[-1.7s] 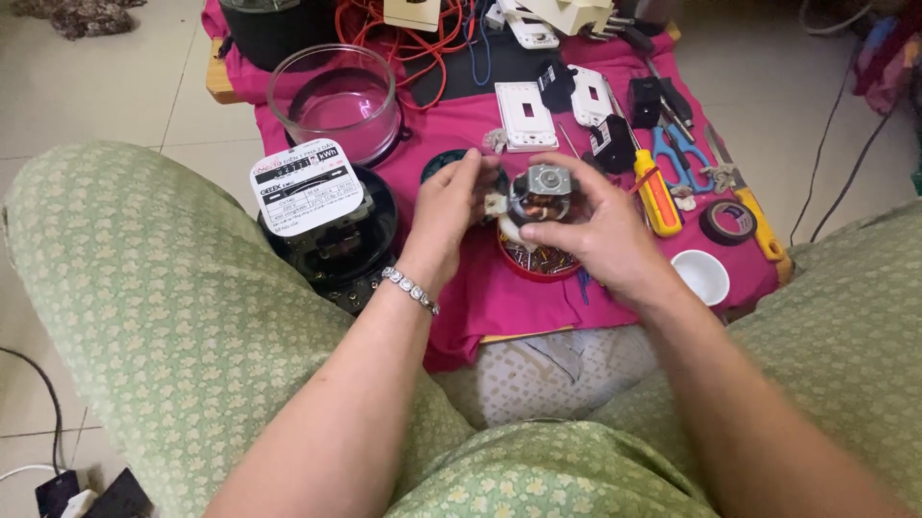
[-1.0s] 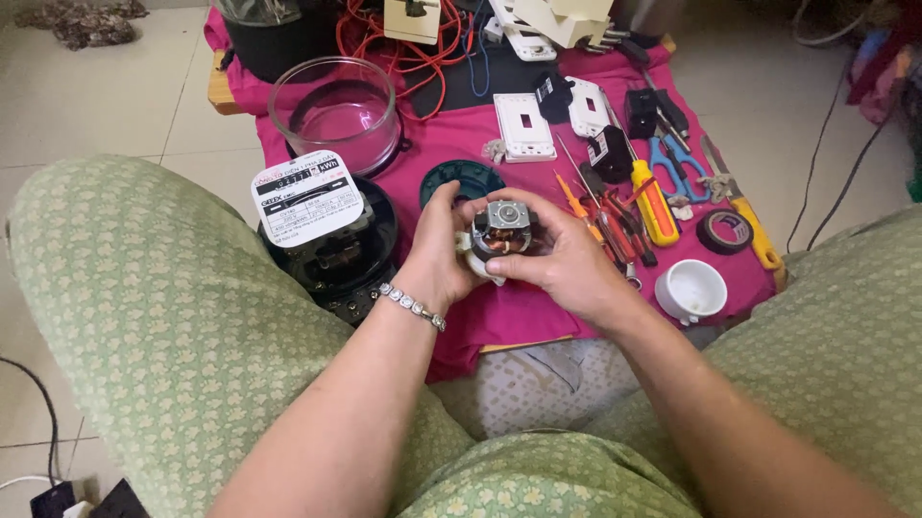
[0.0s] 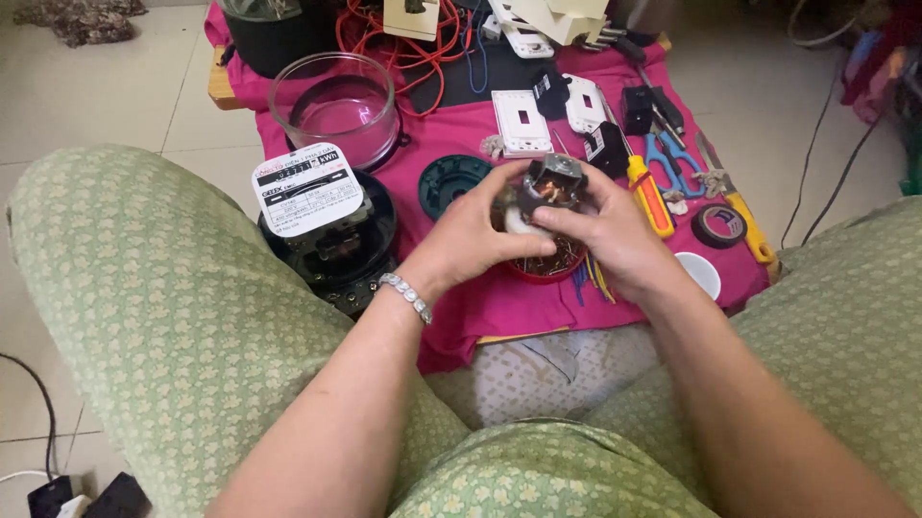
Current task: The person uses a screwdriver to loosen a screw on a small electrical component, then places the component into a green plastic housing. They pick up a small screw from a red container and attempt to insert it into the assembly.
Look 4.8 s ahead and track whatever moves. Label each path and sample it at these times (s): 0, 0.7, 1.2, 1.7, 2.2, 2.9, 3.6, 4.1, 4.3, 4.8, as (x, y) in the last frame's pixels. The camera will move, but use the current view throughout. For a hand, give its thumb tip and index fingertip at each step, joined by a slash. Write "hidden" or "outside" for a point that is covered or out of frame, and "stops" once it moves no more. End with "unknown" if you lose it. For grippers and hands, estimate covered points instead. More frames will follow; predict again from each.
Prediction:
small electric motor with white fan: (546, 197) (469, 168) (482, 169) (487, 172) (505, 190) (505, 189) (497, 187) (516, 179) (565, 166) (595, 252)
small metal screw: hidden hidden hidden hidden (559, 185) (538, 193) hidden hidden hidden hidden
left hand: (560, 253)/(537, 164) (501, 192)/(458, 156) (511, 202)/(470, 158) (516, 207)/(473, 160) (532, 223)/(496, 173) (531, 222)/(496, 169) (530, 224)/(493, 162) (536, 217)/(497, 163) (539, 200)/(491, 154) (471, 236)/(477, 215)
right hand: (531, 215)/(551, 156) (551, 228)/(550, 217) (535, 247)/(531, 233) (543, 222)/(543, 212) (566, 183)/(566, 172) (546, 194)/(544, 188) (540, 189)/(540, 186) (490, 205)/(513, 156) (536, 166)/(569, 134) (580, 249)/(577, 217)

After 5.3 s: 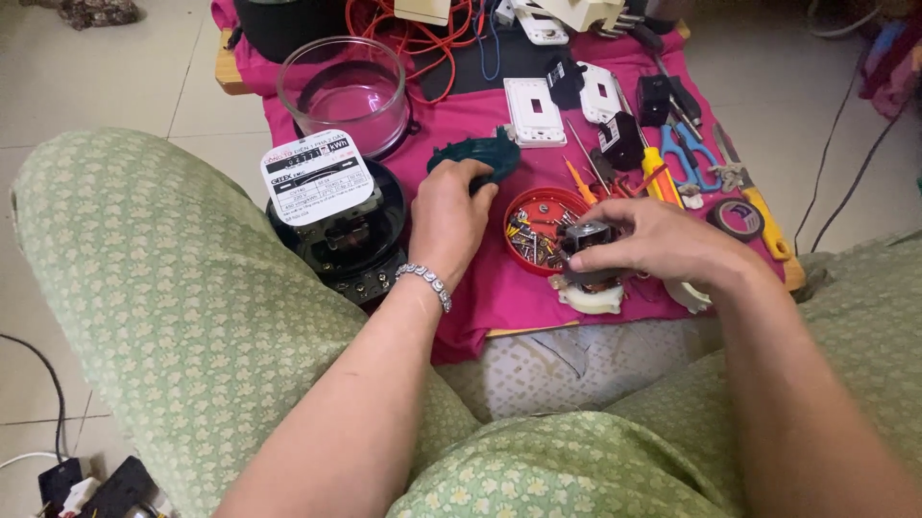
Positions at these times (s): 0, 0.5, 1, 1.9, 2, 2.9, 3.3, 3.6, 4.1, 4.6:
small electric motor with white fan: (591, 263) (596, 239) (608, 234) (625, 193) (622, 195) (577, 147) (572, 138) (520, 157) (515, 168) (512, 172)
round dark green plastic housing: (475, 158) (484, 159) (489, 158) (498, 192) (498, 195) (500, 213) (503, 193) (516, 205) (518, 208) (515, 212)
round red container of screws: (545, 230) (545, 230) (545, 230) (551, 263) (548, 268) (545, 290) stops
left hand: (489, 184)/(488, 168) (496, 196)/(499, 177) (518, 213)/(511, 176) (501, 258)/(525, 217) (496, 264)/(522, 221) (477, 225)/(474, 181) (490, 207)/(482, 182) (486, 210)/(476, 167) (487, 206)/(480, 174) (487, 207)/(480, 174)
right hand: (577, 265)/(579, 228) (591, 223)/(585, 201) (592, 220)/(597, 192) (608, 178)/(626, 170) (602, 182)/(619, 164) (564, 140)/(590, 111) (552, 131)/(578, 99) (505, 160)/(522, 118) (498, 175)/(517, 129) (493, 179)/(512, 133)

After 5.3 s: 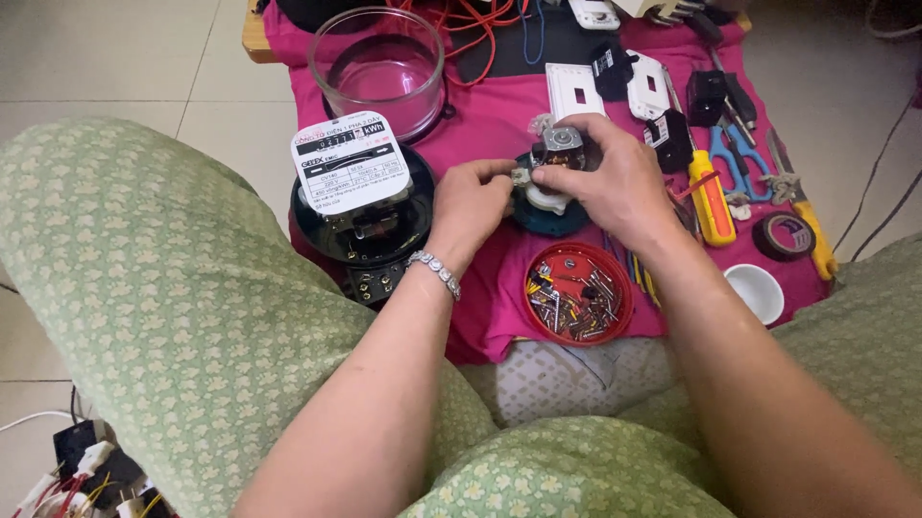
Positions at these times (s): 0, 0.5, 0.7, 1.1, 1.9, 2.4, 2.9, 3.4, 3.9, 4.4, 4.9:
left hand: (507, 187)/(518, 170) (516, 175)/(513, 169) (518, 177)/(514, 170) (516, 180)/(515, 172) (516, 179)/(519, 165) (566, 200)/(539, 135) (570, 198)/(546, 138) stops
right hand: (536, 175)/(558, 126) (534, 179)/(557, 129) (536, 179)/(554, 127) (536, 178)/(556, 127) (612, 173)/(620, 139) (585, 189)/(588, 166) (593, 195)/(591, 173) (602, 168)/(590, 178) (591, 162)/(592, 177) (597, 166)/(595, 179) (604, 158)/(594, 175)

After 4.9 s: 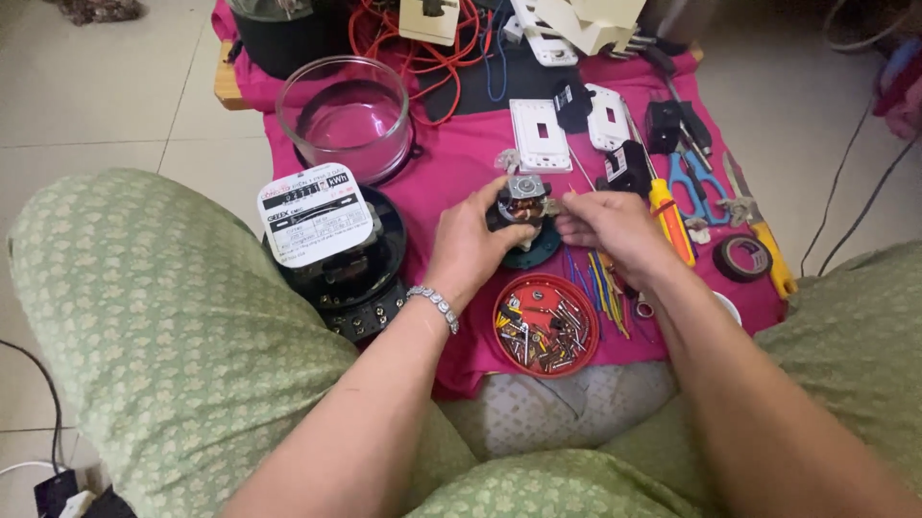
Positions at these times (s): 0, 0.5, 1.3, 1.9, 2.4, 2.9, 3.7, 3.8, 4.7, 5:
small electric motor with white fan: (523, 203) (519, 203) (520, 205) (523, 206) (527, 205) (520, 205) (500, 191) (501, 190) (512, 173) (514, 176)
round dark green plastic housing: (530, 246) (530, 246) (530, 246) (530, 246) (530, 246) (530, 246) (496, 225) (497, 225) (483, 200) (483, 200)
left hand: (535, 235)/(510, 178) (533, 234)/(506, 178) (533, 235)/(509, 179) (531, 235)/(510, 181) (531, 234)/(512, 180) (527, 233)/(510, 171) (478, 216)/(469, 183) (479, 217)/(471, 184) (497, 214)/(462, 205) (487, 207)/(458, 195)
right hand: (564, 194)/(557, 209) (553, 202)/(555, 210) (564, 200)/(554, 215) (551, 202)/(553, 212) (548, 201)/(555, 208) (546, 207)/(546, 209) (507, 225)/(508, 230) (508, 226)/(508, 229) (516, 200)/(514, 206) (511, 200)/(510, 208)

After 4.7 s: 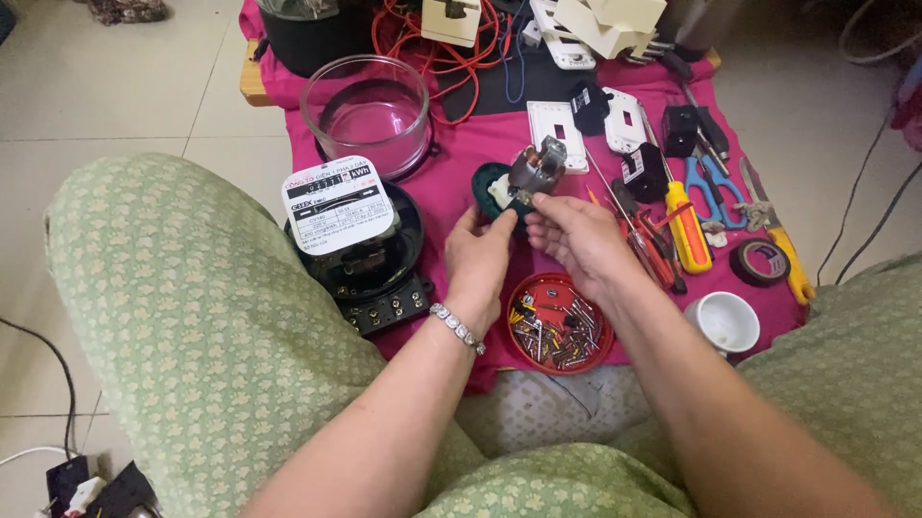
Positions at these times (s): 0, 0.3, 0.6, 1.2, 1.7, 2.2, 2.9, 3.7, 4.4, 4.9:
small electric motor with white fan: (532, 171) (534, 173) (534, 183) (549, 213) (539, 211) (542, 212) (553, 211) (535, 190) stops
round dark green plastic housing: (501, 197) (502, 197) (509, 211) (527, 228) (521, 224) (527, 225) (530, 224) (531, 207) stops
left hand: (515, 211)/(480, 202) (507, 203)/(477, 192) (491, 196)/(484, 193) (504, 187)/(510, 191) (502, 176)/(505, 178) (506, 179)/(511, 181) (533, 186)/(524, 190) (507, 170)/(512, 176) stops
right hand: (535, 197)/(532, 204) (530, 198)/(528, 205) (526, 207)/(525, 216) (524, 244)/(542, 168) (517, 244)/(533, 178) (517, 245)/(539, 184) (523, 244)/(544, 181) (538, 224)/(578, 136) (552, 203)/(561, 159) (562, 199)/(568, 168)

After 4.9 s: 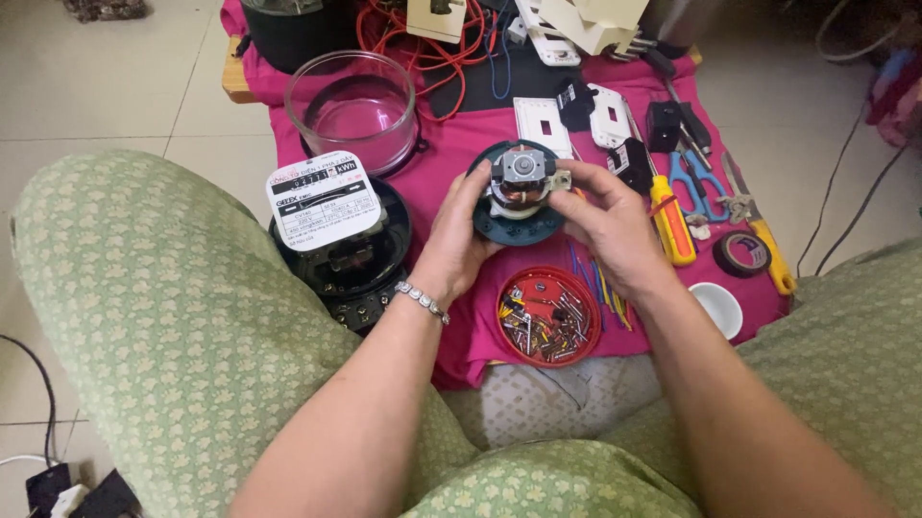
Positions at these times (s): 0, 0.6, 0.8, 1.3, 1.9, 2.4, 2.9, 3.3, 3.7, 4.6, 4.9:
small electric motor with white fan: (521, 181) (526, 187) (527, 187) (529, 188) (528, 197) (532, 184) (538, 189) (536, 191) (541, 191) (532, 193) (533, 192)
round dark green plastic housing: (517, 199) (519, 199) (520, 200) (522, 203) (523, 214) (523, 207) (529, 209) stops
left hand: (490, 162)/(496, 166) (498, 163)/(497, 162) (500, 165)/(498, 164) (501, 168)/(499, 166) (503, 173)/(502, 178) (465, 154)/(511, 172) (506, 177)/(508, 185) (508, 177)/(511, 186) (512, 179)/(514, 184) (499, 183)/(497, 180) (502, 177)/(501, 176)
right hand: (548, 193)/(554, 162) (562, 192)/(556, 163) (560, 193)/(556, 166) (569, 185)/(564, 171) (563, 192)/(560, 181) (566, 179)/(563, 176) (564, 191)/(569, 179) (565, 189)/(567, 180) (566, 187)/(570, 182) (561, 181)/(560, 176) (563, 178)/(550, 187)

